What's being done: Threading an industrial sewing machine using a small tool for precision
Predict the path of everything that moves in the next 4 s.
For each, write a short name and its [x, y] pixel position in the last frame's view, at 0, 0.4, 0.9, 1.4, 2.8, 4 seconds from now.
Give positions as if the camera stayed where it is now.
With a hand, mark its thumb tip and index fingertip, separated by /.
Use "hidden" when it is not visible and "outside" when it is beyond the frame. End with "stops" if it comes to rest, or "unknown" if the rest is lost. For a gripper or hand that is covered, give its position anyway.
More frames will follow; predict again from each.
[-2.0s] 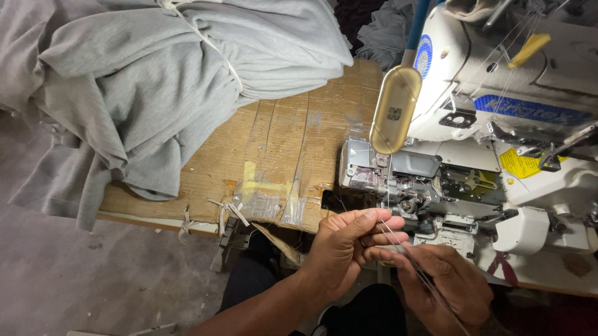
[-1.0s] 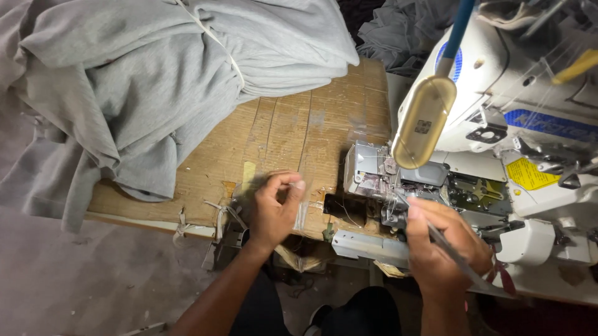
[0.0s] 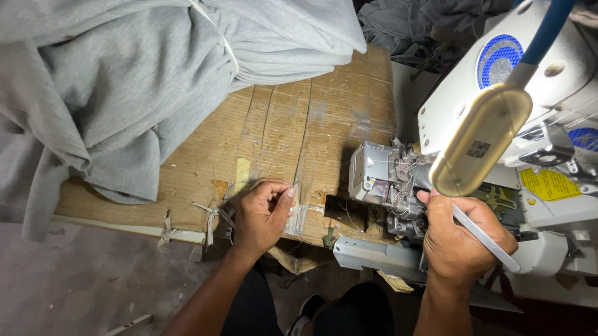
metal tweezers: [473, 229] [474, 230] [473, 230] [472, 231] [460, 235] [458, 234]
left hand: [292, 191]/[290, 194] [292, 191]/[290, 193] [293, 192]/[291, 194] [291, 190]/[290, 196] [292, 189]/[290, 196] [310, 185]/[300, 163]

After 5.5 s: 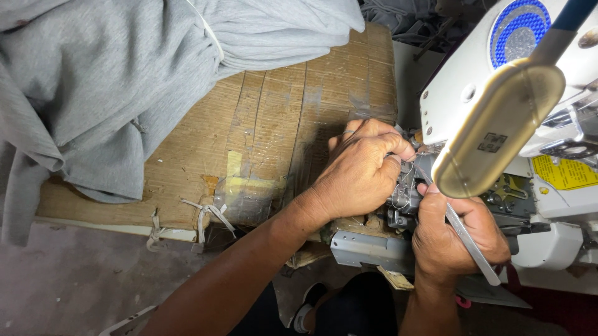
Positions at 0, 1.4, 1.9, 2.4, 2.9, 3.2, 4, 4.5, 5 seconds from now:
metal tweezers: [457, 224] [463, 228] [461, 233] [490, 223] [490, 216] [490, 217] [488, 216] [489, 216] [495, 230]
thin white sewing thread: [409, 170] [412, 174] [412, 168] [386, 151] [381, 152] [381, 153] [394, 154] [415, 159] [416, 161]
left hand: [391, 160]/[411, 158] [414, 165]/[408, 162] [406, 158]/[403, 161] [351, 154]/[348, 147] [348, 163]/[345, 157] [347, 163]/[344, 157] [366, 161]/[360, 140] [398, 170]/[411, 156] [398, 168]/[414, 162]
right hand: [443, 189]/[441, 193] [442, 186]/[433, 194] [441, 190]/[431, 200] [450, 182]/[444, 192] [445, 169]/[438, 182] [444, 171]/[443, 176] [445, 170]/[440, 178] [448, 168]/[444, 172] [450, 178]/[445, 192]

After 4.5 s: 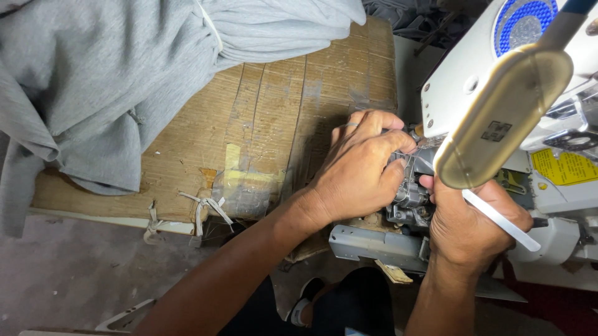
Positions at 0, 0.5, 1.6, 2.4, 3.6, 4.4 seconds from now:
metal tweezers: [486, 209] [491, 222] [500, 205] [504, 211] [525, 212] [556, 231]
thin white sewing thread: [414, 152] [415, 154] [406, 147] [405, 152] [405, 156] [387, 180]
left hand: [397, 163]/[410, 149] [396, 161]/[413, 156] [386, 146]/[368, 154] [381, 161]/[382, 160] [378, 167]/[380, 168] [360, 206]/[357, 202]
right hand: [446, 161]/[442, 165] [448, 171]/[443, 185] [447, 165]/[449, 162] [460, 163]/[457, 171] [493, 171]/[486, 182] [530, 196]/[527, 195]

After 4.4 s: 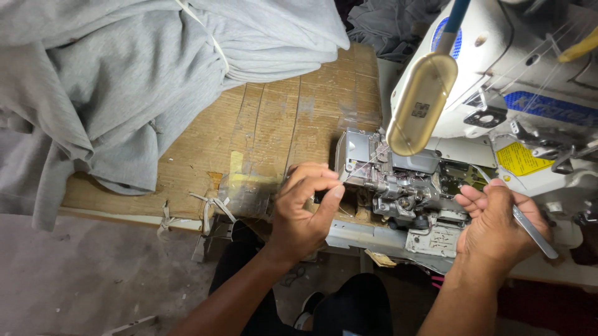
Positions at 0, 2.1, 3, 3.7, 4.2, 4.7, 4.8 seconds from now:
metal tweezers: [517, 214] [476, 310] [430, 292] [407, 298] [419, 287] [412, 280] [409, 277]
thin white sewing thread: [363, 166] [361, 210] [375, 202] [369, 204] [379, 198] [375, 203] [374, 203]
left hand: [342, 190]/[340, 187] [358, 248]/[359, 245] [340, 250]/[340, 255] [329, 242]/[332, 251] [363, 228]/[361, 235] stops
right hand: [493, 185]/[491, 184] [443, 274]/[410, 240] [417, 282]/[415, 259] [377, 279]/[391, 265] [396, 266]/[396, 252] [386, 259]/[395, 250] [386, 257]/[396, 249]

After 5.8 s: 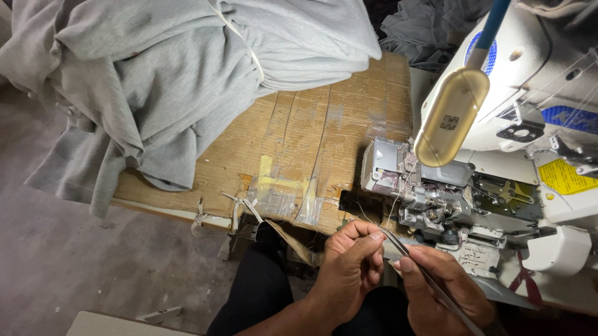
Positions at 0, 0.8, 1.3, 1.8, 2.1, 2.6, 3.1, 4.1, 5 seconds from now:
metal tweezers: [432, 282] [438, 281] [435, 279] [444, 285] [449, 275] [451, 209] [468, 203] stops
thin white sewing thread: [392, 207] [393, 208] [392, 208] [391, 206] [392, 200] [397, 171] [398, 180] [400, 177] [401, 176]
left hand: [382, 234]/[378, 237] [383, 236]/[382, 238] [382, 236]/[382, 238] [388, 228]/[390, 233] [390, 222]/[392, 232] [359, 185]/[365, 170] [325, 209]/[327, 209] [323, 208]/[326, 208] [347, 180]/[345, 167]
right hand: [404, 259]/[413, 251] [411, 257]/[415, 255] [405, 257]/[413, 253] [411, 257]/[416, 254] [416, 246]/[423, 241] [429, 180]/[424, 191] [436, 177]/[427, 189] stops

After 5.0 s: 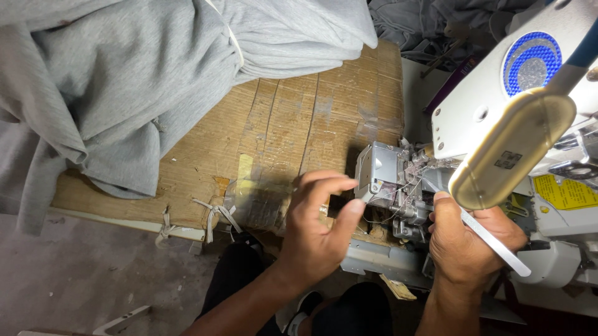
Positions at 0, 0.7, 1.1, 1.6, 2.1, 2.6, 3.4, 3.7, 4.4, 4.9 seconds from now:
metal tweezers: [477, 227] [479, 231] [495, 240] [496, 241] [493, 241] [459, 262] [460, 264] [462, 280] [479, 193] hidden
thin white sewing thread: [406, 189] [414, 181] [416, 173] [402, 167] [387, 155] [420, 178] [389, 156] [370, 146] [328, 149] [329, 155]
left hand: [354, 201]/[350, 183] [400, 184]/[412, 173] [401, 170]/[414, 169] [386, 157]/[383, 161] [347, 143]/[344, 144] [399, 188]/[410, 179] [350, 131]/[352, 138] [313, 111]/[318, 114] [298, 138]/[293, 137] [301, 146]/[296, 144]
right hand: [446, 194]/[439, 205] [444, 194]/[439, 205] [456, 196]/[452, 213] [457, 202]/[451, 209] [459, 203]/[452, 205] [433, 227]/[428, 233] [432, 227]/[424, 234] [446, 240]/[436, 247] [468, 200]/[471, 180] [492, 202]/[493, 192]

